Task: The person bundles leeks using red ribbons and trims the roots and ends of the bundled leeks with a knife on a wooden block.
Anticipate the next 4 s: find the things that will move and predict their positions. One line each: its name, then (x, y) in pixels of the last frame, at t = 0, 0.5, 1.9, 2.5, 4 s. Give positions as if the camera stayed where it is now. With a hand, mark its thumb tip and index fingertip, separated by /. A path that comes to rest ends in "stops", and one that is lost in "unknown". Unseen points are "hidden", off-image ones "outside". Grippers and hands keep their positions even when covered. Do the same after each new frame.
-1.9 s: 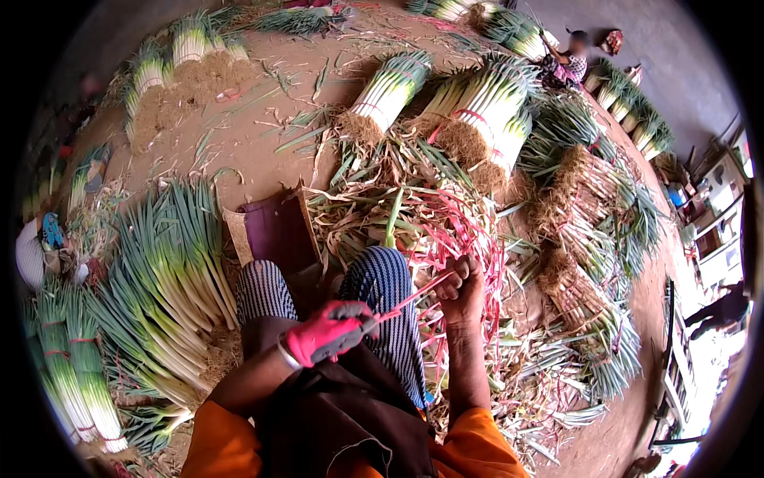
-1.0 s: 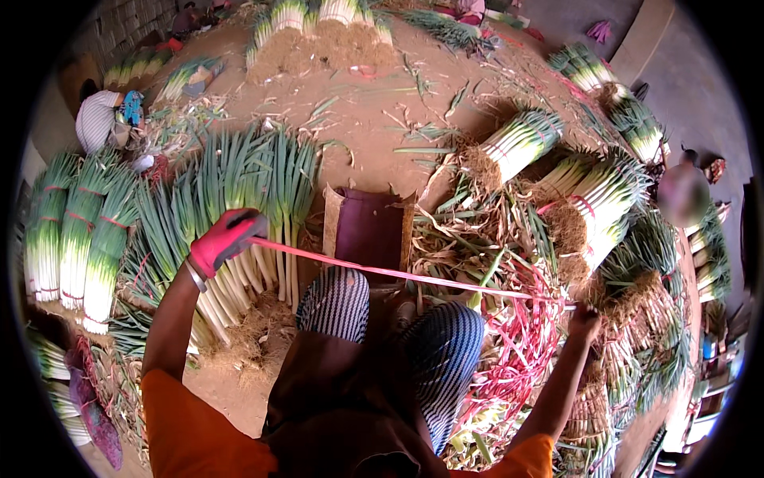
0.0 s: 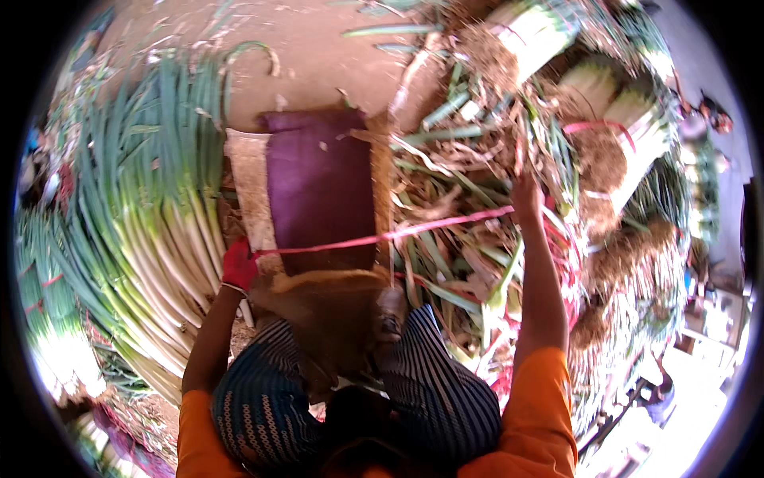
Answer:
red ribbon: (384, 235) (419, 261) stops
red ribbon: hidden (535, 293) (655, 436) (570, 412) (595, 382)
left hand: (256, 252)/(249, 236) (165, 298)/(169, 283) (599, 452)/(617, 425) (605, 361)/(598, 356) (556, 412)/(554, 406)
right hand: (514, 179)/(519, 173) (524, 306)/(524, 303) (655, 467)/(647, 455) (575, 427)/(565, 426) (540, 388)/(536, 386)

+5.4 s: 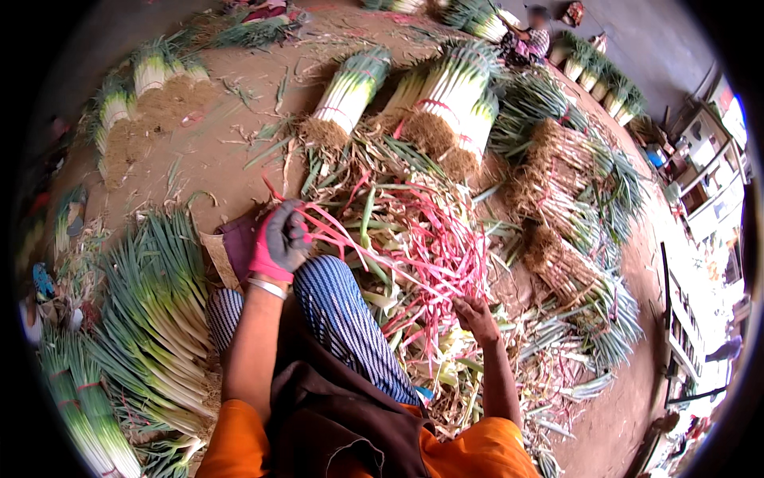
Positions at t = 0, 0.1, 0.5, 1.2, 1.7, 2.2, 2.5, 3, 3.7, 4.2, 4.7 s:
red ribbon: (334, 227) (341, 228) (324, 216) (361, 224) (375, 235) (427, 219) (399, 231) (363, 238) (363, 241) (368, 259) (368, 264)
red ribbon: hidden hidden (479, 303) (418, 221) (400, 216) (420, 205) (396, 238) (380, 254) (378, 273) (374, 265) (395, 262)
left hand: (288, 204)/(295, 205) (304, 208)/(309, 209) (314, 206)/(322, 212) (338, 238)/(345, 228) (346, 250)/(352, 246) (341, 248)/(338, 218) (386, 248)/(393, 239) (370, 251)/(377, 262) (364, 264)/(366, 257) (363, 261)/(365, 258) (359, 266)/(370, 256)
right hand: (458, 302)/(457, 312) (465, 304)/(464, 315) (477, 315)/(479, 313) (406, 231)/(398, 236) (407, 233)/(398, 233) (430, 222)/(421, 234) (401, 236)/(397, 252) (386, 257)/(382, 236) (387, 239)/(382, 232) (382, 217)/(379, 215) (382, 269)/(375, 269)

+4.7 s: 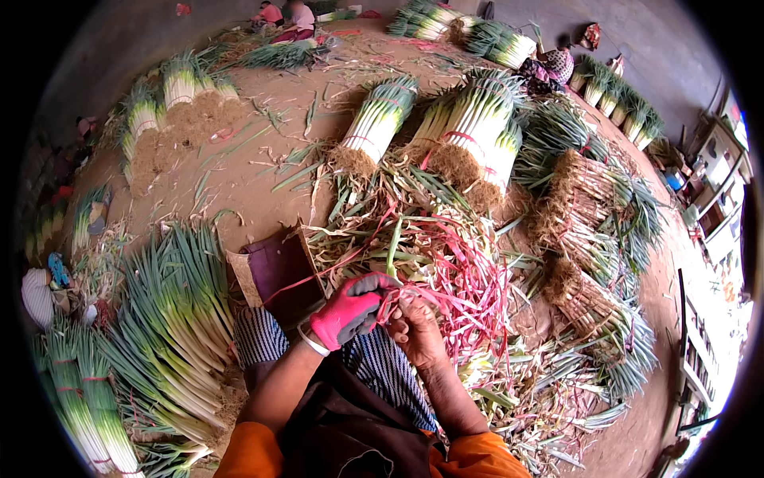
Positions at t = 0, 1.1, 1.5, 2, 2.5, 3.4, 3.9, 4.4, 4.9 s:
red ribbon: (394, 296) (392, 305) (391, 305) (397, 305) (404, 303) (393, 316) (404, 324) (412, 332) (323, 249)
red ribbon: (420, 295) (421, 310) (402, 305) (413, 299) hidden hidden (419, 322) (445, 328) (423, 242)
left hand: (386, 298)/(397, 289) (387, 306)/(392, 311) (388, 304)/(395, 302) (393, 318)/(399, 311) (400, 317)/(405, 307) (383, 321)/(381, 317) (388, 317)/(396, 318) (382, 328)/(397, 324) (207, 267)/(211, 260)
right hand: (407, 302)/(400, 301) (401, 297)/(398, 299) (391, 320)/(398, 320) (404, 323)/(400, 313) (412, 333)/(405, 303) (404, 327)/(398, 327) (429, 326)/(419, 336) (473, 317)/(474, 329) (515, 231)/(513, 244)

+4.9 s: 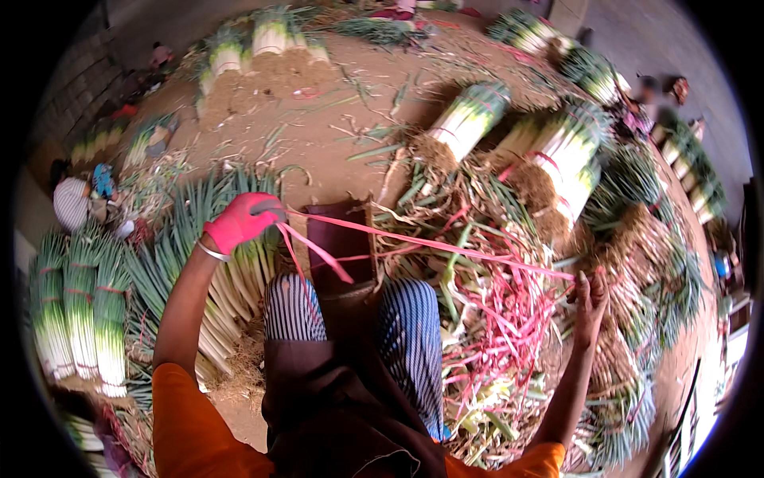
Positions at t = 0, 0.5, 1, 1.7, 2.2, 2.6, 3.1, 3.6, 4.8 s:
red ribbon: (400, 237) (340, 194) (343, 192) (386, 195) stops
red ribbon: (501, 259) (399, 177) (381, 172) (430, 180) stops
red ribbon: hidden hidden hidden (515, 278) (533, 284) (509, 246) (464, 261) (470, 284) (597, 307)
left hand: (271, 221)/(276, 216) (236, 215)/(232, 215) (281, 210)/(276, 206) (229, 281)/(234, 284) (298, 221)/(303, 219) (481, 260)/(489, 249) (400, 195)/(403, 214) (307, 180)/(324, 184) (476, 345)/(490, 328)
right hand: (582, 273)/(576, 285) (490, 187)/(498, 194) (446, 172)/(454, 171) (504, 290)/(506, 292) (535, 292)/(532, 293) (522, 268)/(514, 271) (528, 308)/(522, 319) (519, 324)/(513, 327) (615, 291)/(609, 290)

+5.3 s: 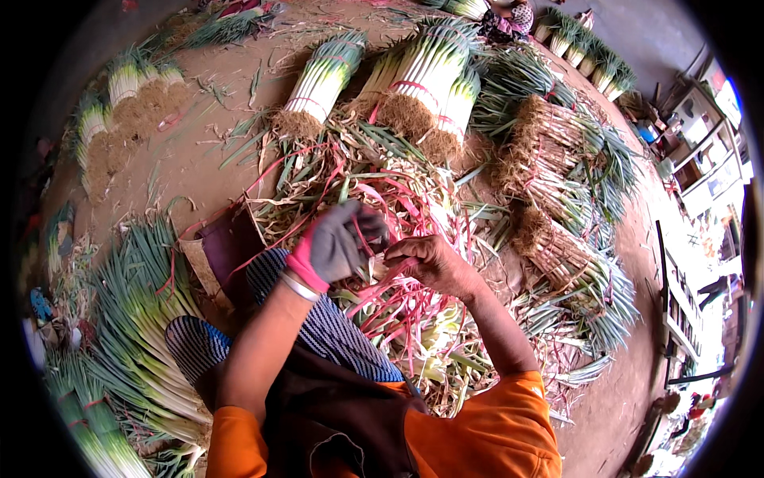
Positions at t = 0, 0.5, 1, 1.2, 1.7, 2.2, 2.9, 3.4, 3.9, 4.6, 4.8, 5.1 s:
red ribbon: (372, 249) (343, 245) (241, 238) (230, 226) (276, 195) (274, 227) (332, 224) (301, 220) (309, 261) (279, 241) (244, 262) (274, 258)
red ribbon: hidden hidden hidden hidden (449, 270) (427, 254) (366, 277) (349, 274) (351, 237) (306, 246) (311, 244) (299, 221)
left hand: (347, 199)/(366, 210) (230, 192)/(233, 203) (199, 187)/(212, 179) (216, 197)/(229, 188) (244, 219)/(260, 213) (263, 236)/(279, 239) (319, 224)/(342, 226) (299, 240)/(313, 241) (288, 284)/(300, 290) (265, 237)/(272, 220) (242, 234)/(255, 228) (297, 264)/(290, 253)
right hand: (411, 263)/(392, 253) (459, 253)/(454, 262) (493, 255)/(492, 254) (477, 244)/(484, 237) (447, 270)/(450, 272) (441, 247)/(441, 251) (363, 248)/(363, 247) (368, 282)/(366, 276) (350, 205)/(330, 211) (279, 260)/(275, 264) (306, 258)/(293, 246) (315, 259)/(302, 239)

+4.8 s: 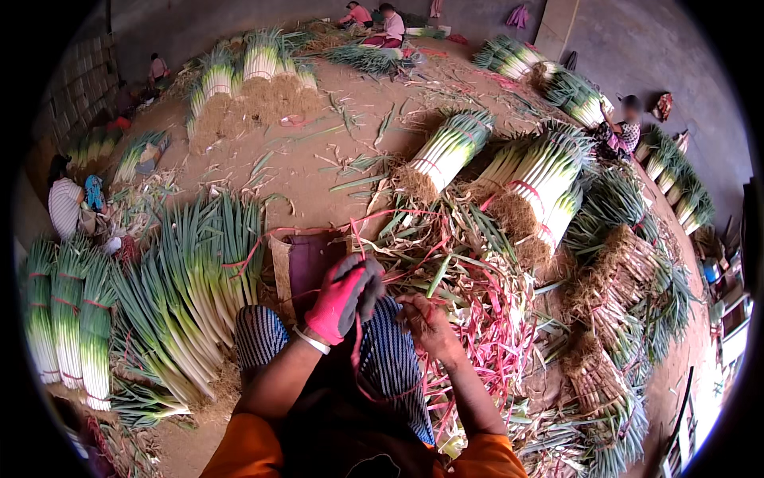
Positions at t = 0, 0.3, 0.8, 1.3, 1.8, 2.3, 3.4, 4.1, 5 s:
red ribbon: (361, 299) (385, 306) (380, 300) (376, 323) (387, 320) (390, 326) (384, 334) (377, 327) (376, 343)
red ribbon: (415, 306) (412, 282) (406, 293) (396, 309) (402, 337) (402, 340) (414, 320) (406, 313) (410, 325)
left hand: (371, 276)/(383, 276) (405, 320)/(400, 308) (396, 302)/(398, 322) (380, 300)/(389, 331) (386, 326)/(390, 322) (384, 329)/(387, 326) (376, 331)/(385, 336) (379, 332)/(384, 335) (374, 350)/(379, 352)
right hand: (407, 316)/(398, 301) (412, 319)/(408, 299) (403, 312)/(396, 305) (401, 321)/(394, 308) (402, 308)/(398, 294) (413, 304)/(410, 304) (389, 319)/(388, 313) (388, 340)/(380, 331) (393, 348)/(378, 339)

